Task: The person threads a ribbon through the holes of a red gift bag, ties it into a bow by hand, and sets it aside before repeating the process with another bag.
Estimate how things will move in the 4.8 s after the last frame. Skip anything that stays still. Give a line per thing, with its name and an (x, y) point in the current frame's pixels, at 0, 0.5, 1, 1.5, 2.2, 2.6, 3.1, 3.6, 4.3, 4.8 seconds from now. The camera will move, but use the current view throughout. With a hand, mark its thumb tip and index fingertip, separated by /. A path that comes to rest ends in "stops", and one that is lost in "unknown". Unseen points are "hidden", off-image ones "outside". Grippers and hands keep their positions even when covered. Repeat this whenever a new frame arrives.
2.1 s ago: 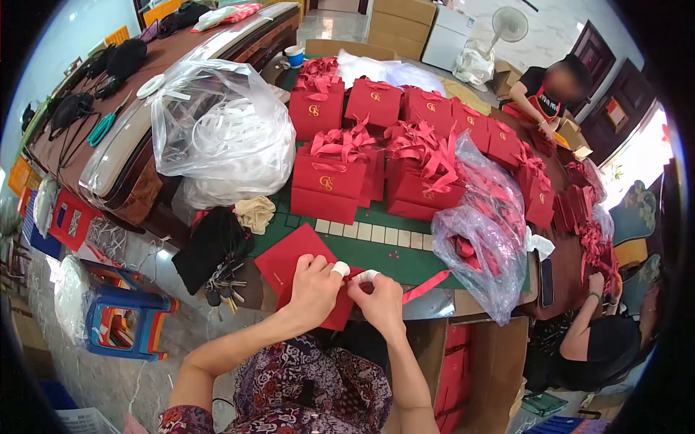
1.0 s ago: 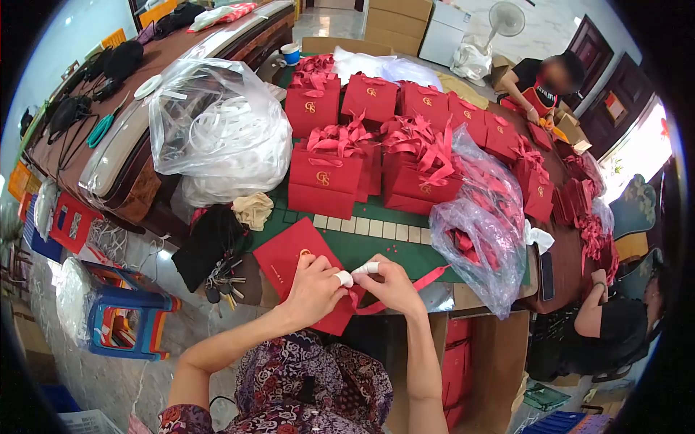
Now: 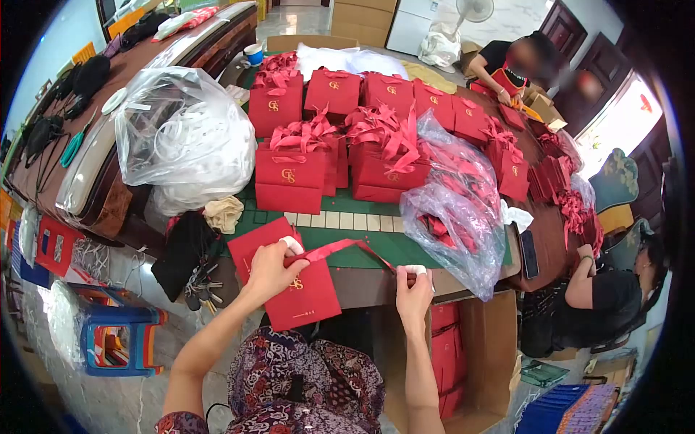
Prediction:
red gift bag with gold logo: (301, 293) (296, 290) (299, 294) (310, 299) (306, 302) (305, 299) (308, 299) (309, 299) (308, 313) (313, 312)
red ribbon: (347, 244) (341, 244) (328, 249) (327, 257) (321, 255) (324, 257) (324, 262) (326, 262) (327, 269) (335, 271)
left hand: (305, 265)/(296, 256) (271, 281)/(267, 256) (280, 279)/(276, 264) (285, 282)/(284, 268) (290, 286)/(288, 272) (285, 286)/(283, 267) (283, 274)/(283, 268) (287, 277)/(289, 272) (304, 277)/(296, 273) (313, 294)/(307, 288)
right hand: (401, 267)/(405, 270) (392, 271)/(398, 267) (310, 281)/(314, 274) (290, 282)/(289, 272) (302, 279)/(300, 274) (308, 286)/(304, 276) (304, 281)/(303, 275) (299, 282)/(304, 280) (304, 286)/(303, 280) (323, 276)/(322, 274)

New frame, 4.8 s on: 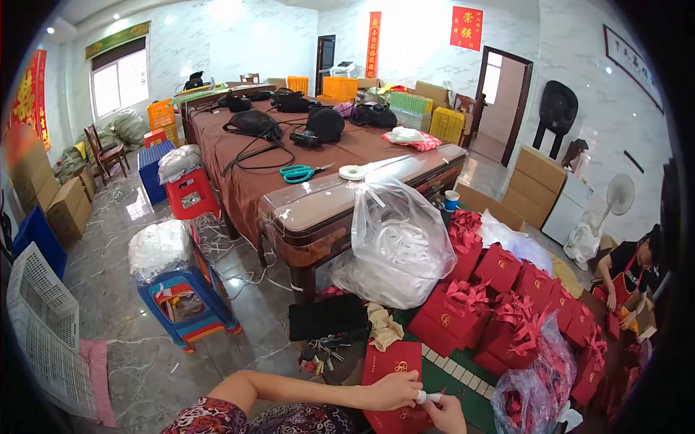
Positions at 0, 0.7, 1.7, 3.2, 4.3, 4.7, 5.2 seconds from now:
red gift bag with gold logo: (400, 418) (398, 422) (388, 421) (415, 429) (411, 377) (414, 383) (414, 389)
red ribbon: (437, 399) (425, 413) (413, 416) (467, 407) (445, 357) stops
bunch of red ribbons: hidden hidden (513, 404) (513, 404) (507, 402) (485, 401) (479, 403)
left hand: (411, 406)/(412, 400) (421, 410)/(424, 403) (427, 386)/(417, 376) (399, 430)/(415, 401) (416, 411)/(429, 398) (400, 404)/(416, 382) (405, 416)/(419, 393)
right hand: (427, 398)/(425, 397) (429, 398)/(424, 395) (435, 402)/(438, 404) (483, 395)/(482, 392) (491, 409)/(495, 403) (442, 420)/(446, 414) (465, 419)/(469, 416)

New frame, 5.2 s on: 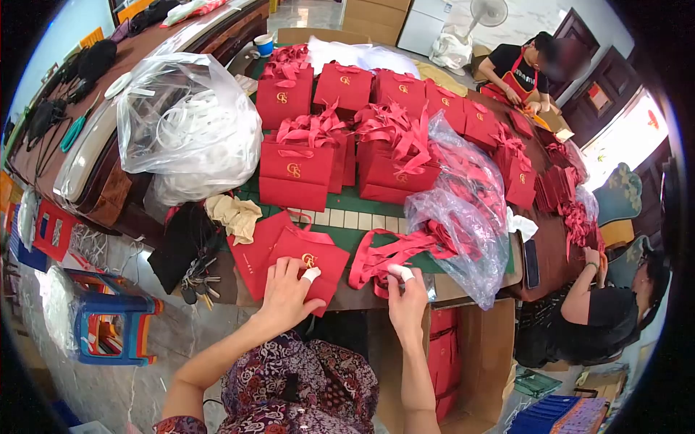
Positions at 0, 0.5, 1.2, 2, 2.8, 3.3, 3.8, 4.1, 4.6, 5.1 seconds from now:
red gift bag with gold logo: (307, 269) (294, 265) (309, 273) (307, 281) (308, 289) (308, 288) (311, 288) (312, 289) (322, 297) (326, 296)
red ribbon: hidden (356, 264) (357, 253) (361, 241) (360, 243) (355, 244) (354, 244) (354, 243) (366, 287) (371, 293)
left hand: (321, 304)/(316, 272) (329, 291)/(333, 273) (318, 264)/(321, 245) (322, 265)/(324, 252) (321, 270)/(323, 259) (319, 264)/(322, 254) (315, 263)/(320, 252) (325, 263)/(323, 254) (336, 280)/(335, 270) (330, 285)/(341, 283)
right hand: (391, 275)/(393, 270) (355, 292)/(356, 282) (351, 274)/(348, 263) (337, 260)/(346, 258) (331, 266)/(342, 264) (332, 264)/(344, 265) (330, 267)/(340, 259) (333, 268)/(338, 257) (345, 263)/(343, 261) (343, 277)/(332, 268)

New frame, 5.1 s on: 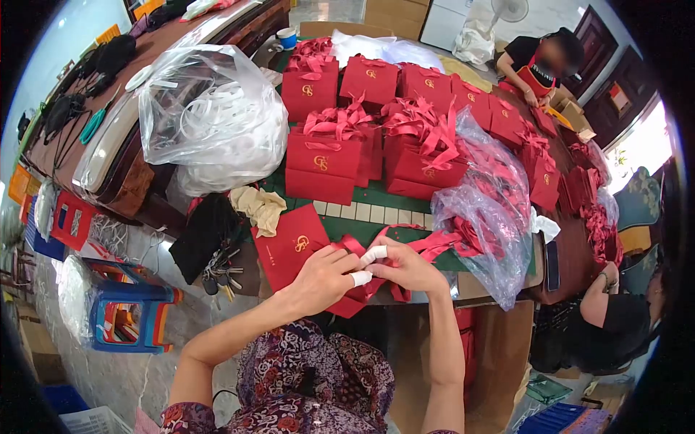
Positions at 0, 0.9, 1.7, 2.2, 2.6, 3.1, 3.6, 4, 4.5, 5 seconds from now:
red gift bag with gold logo: (350, 291) (331, 274) (330, 261) (330, 261) (330, 261) (327, 272) (335, 292) (337, 303) (338, 306) (348, 295)
red ribbon: (395, 289) (363, 267) (361, 278) (345, 261) (339, 257) (321, 254) (338, 266) (344, 271) stops
left hand: (355, 280)/(366, 278) (341, 248)/(342, 238) (348, 309)/(352, 296) (325, 294)/(329, 286) (325, 299)/(323, 287) (307, 248)/(306, 227) (317, 263)/(319, 250) (325, 270)/(329, 257) (328, 274)/(329, 263) (336, 270)/(328, 260)
right hand: (369, 272)/(358, 262) (381, 277)/(380, 261) (372, 271)/(367, 270) (341, 288)/(344, 276) (329, 291)/(321, 290) (331, 249)/(334, 240) (339, 278)/(343, 271) (339, 273)/(344, 270) (340, 275)/(347, 273) (341, 279)/(346, 269)

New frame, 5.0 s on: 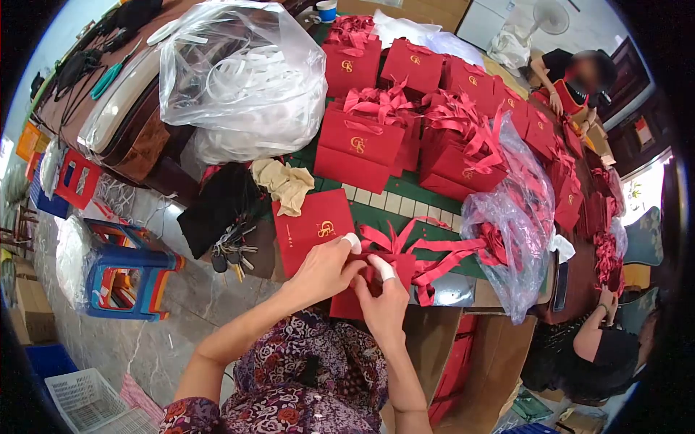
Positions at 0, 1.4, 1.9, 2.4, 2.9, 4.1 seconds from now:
red gift bag with gold logo: (367, 289) (372, 292) (371, 290) (373, 288) (384, 289) (354, 156)
red ribbon: (376, 237) (376, 237) (385, 242) (399, 241) (414, 239) (367, 105)
red ribbon: (369, 269) (382, 272) (381, 270) (388, 272) (428, 253) (361, 125)
left hand: (361, 263)/(354, 251) (361, 253)/(359, 238) (377, 241)/(369, 230) (382, 245)/(376, 235) (370, 294)/(358, 249) (337, 162)/(313, 142)
right hand: (364, 273)/(371, 263) (412, 221)/(412, 222) (401, 233)/(401, 229) (398, 235)/(395, 230) (446, 209)/(440, 206) (340, 248)/(359, 232)

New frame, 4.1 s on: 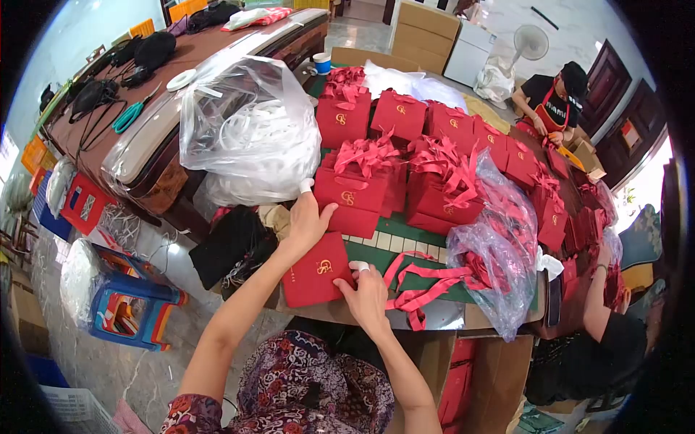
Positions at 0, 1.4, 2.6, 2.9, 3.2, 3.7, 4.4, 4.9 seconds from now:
red gift bag with gold logo: (316, 270) (331, 311) (339, 318) (342, 320) (349, 321) (353, 323) (335, 321) (329, 327)
red ribbon: (400, 271) (391, 306) (372, 301) (372, 302) (371, 305) (371, 303) (387, 337) (387, 343)
left hand: (333, 207)/(312, 189) (345, 294)/(338, 277) (361, 304)/(365, 294) (360, 304)/(365, 293) (358, 307)/(365, 295) (357, 305)/(363, 298) (366, 323)/(368, 320) (355, 341)/(367, 337)
right hand: (337, 281)/(353, 267) (395, 300)/(401, 293) (371, 308)/(376, 307) (371, 307)/(376, 305) (371, 310)/(376, 308) (369, 306)/(376, 303) (379, 312)/(373, 308) (373, 339)/(370, 330)

